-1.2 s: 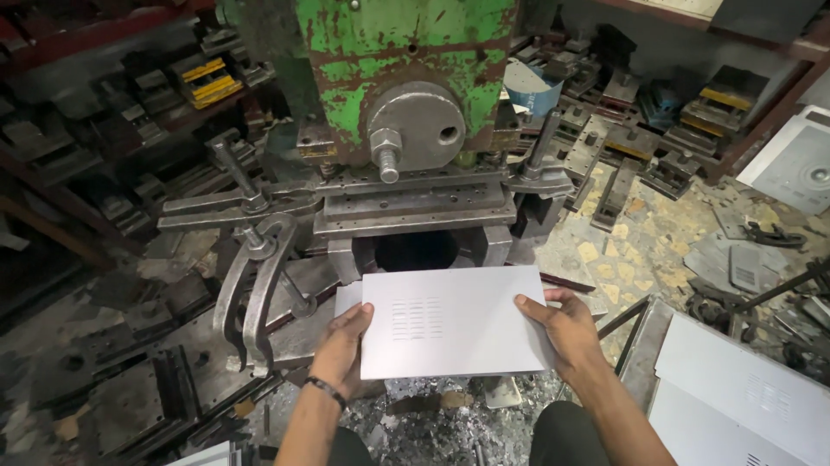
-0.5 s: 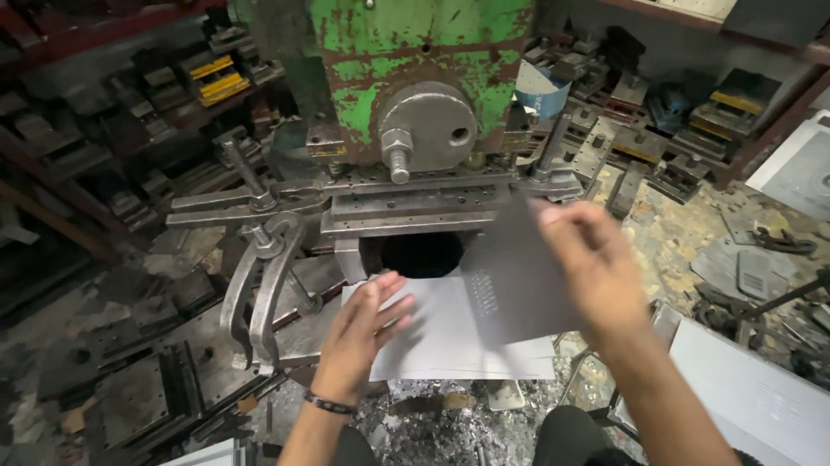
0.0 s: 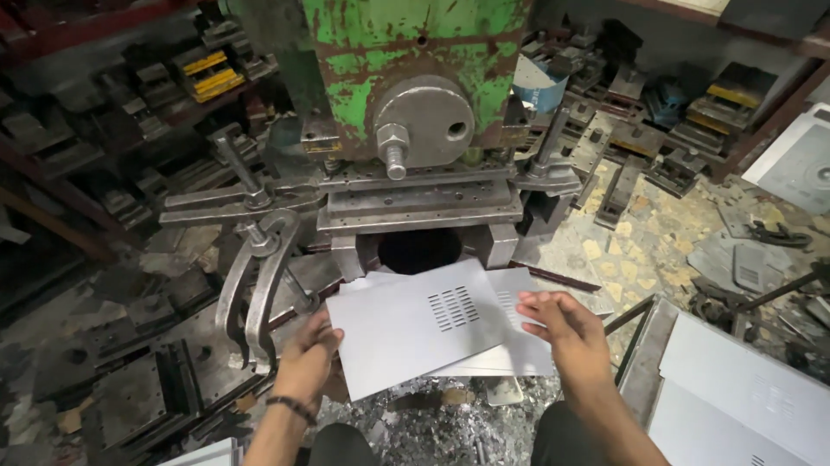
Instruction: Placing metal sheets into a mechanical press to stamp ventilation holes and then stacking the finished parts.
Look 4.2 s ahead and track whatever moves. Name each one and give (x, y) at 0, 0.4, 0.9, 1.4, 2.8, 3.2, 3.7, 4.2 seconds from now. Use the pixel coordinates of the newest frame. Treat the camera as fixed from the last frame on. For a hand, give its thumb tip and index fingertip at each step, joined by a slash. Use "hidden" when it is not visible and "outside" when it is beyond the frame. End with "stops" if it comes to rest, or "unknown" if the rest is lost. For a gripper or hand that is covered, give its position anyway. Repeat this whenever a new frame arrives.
grey metal sheet with vent slots: (415, 326) (418, 323) (434, 322) hidden hidden hidden hidden hidden
stack of vented metal sheets: (499, 337) (499, 337) (446, 328) (427, 324) (440, 343) (475, 372) (453, 265) (459, 253)
left hand: (340, 332)/(336, 311) (334, 309)/(335, 294) (358, 342)/(316, 333) (395, 350)/(336, 337) (433, 319)/(410, 312) (447, 354)/(426, 355) (410, 269)/(396, 257) (439, 274)/(385, 198)
right hand: (545, 298)/(526, 302) (550, 327)/(542, 325) (550, 335)/(562, 328) (477, 334)/(510, 330) (467, 347)/(463, 339) (481, 366)/(482, 361) (459, 287)/(469, 271) (466, 272)/(483, 199)

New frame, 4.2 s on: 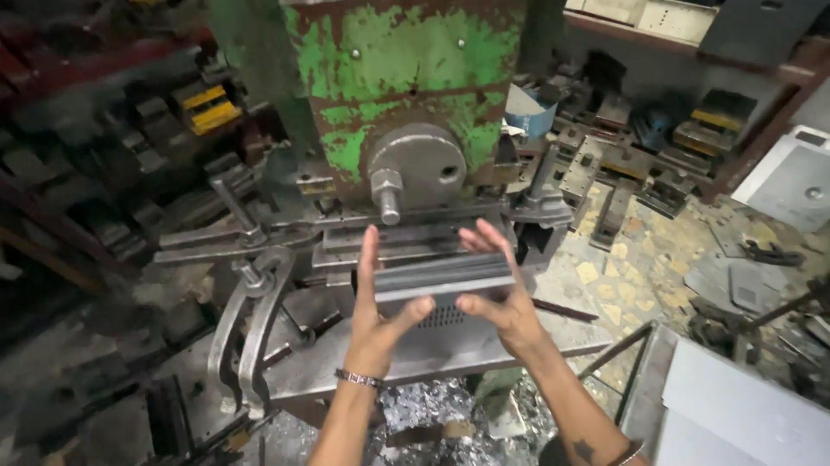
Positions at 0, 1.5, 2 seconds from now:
stack of vented metal sheets: (442, 311) (440, 327) (437, 379)
left hand: (434, 312)/(378, 236) (432, 357)/(412, 343) (424, 401)/(407, 402)
right hand: (461, 309)/(476, 233) (451, 353)/(458, 338) (458, 379)/(472, 390)

